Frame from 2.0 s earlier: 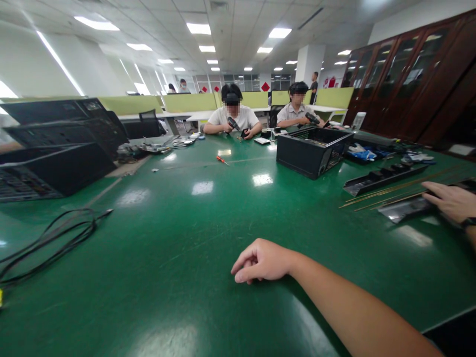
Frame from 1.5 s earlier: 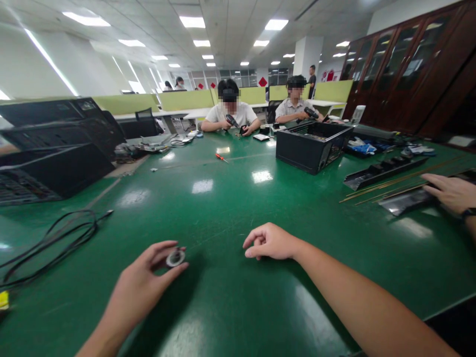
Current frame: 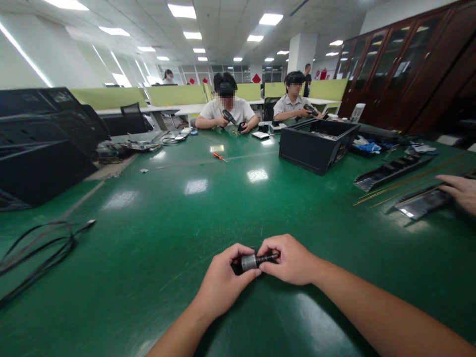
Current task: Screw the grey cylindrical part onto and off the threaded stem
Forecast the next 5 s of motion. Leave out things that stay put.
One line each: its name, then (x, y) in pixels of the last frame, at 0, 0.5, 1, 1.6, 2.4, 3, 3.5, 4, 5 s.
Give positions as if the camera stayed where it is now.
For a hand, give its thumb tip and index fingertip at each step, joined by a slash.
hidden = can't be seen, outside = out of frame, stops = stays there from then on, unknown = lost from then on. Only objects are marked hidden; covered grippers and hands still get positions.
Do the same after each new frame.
left hand: (257, 269)/(256, 258) (258, 270)/(257, 259) (257, 271)/(256, 258) (256, 268)/(254, 256) (254, 268)/(252, 255) (254, 268)/(251, 255) (253, 267)/(250, 254) stops

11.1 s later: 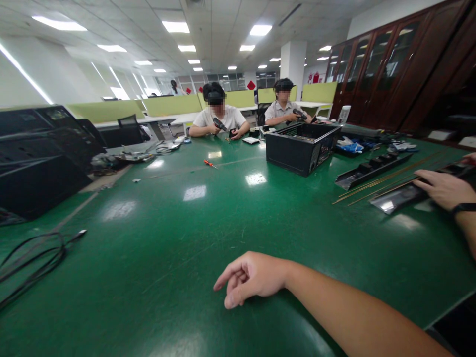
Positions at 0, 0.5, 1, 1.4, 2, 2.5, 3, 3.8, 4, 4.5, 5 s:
right hand: (226, 315)/(214, 294) (226, 316)/(214, 294) (240, 282)/(227, 258) (249, 263)/(238, 244) (241, 265)/(237, 255) (239, 266)/(236, 262) (240, 265)/(239, 262) stops

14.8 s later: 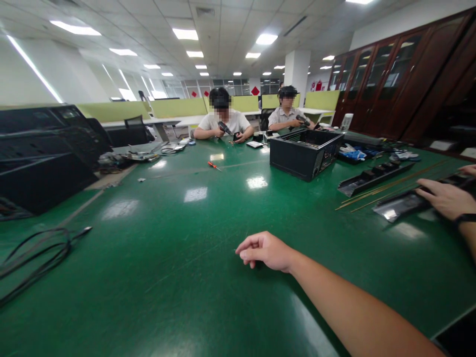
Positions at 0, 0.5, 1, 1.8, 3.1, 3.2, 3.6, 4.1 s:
grey cylindrical part with threaded stem: hidden (170, 268) (231, 254) (235, 258) stops
right hand: (239, 259)/(236, 256) (249, 251)/(242, 235) (254, 263)/(241, 246) (244, 266)/(240, 259) (244, 264)/(244, 263) stops

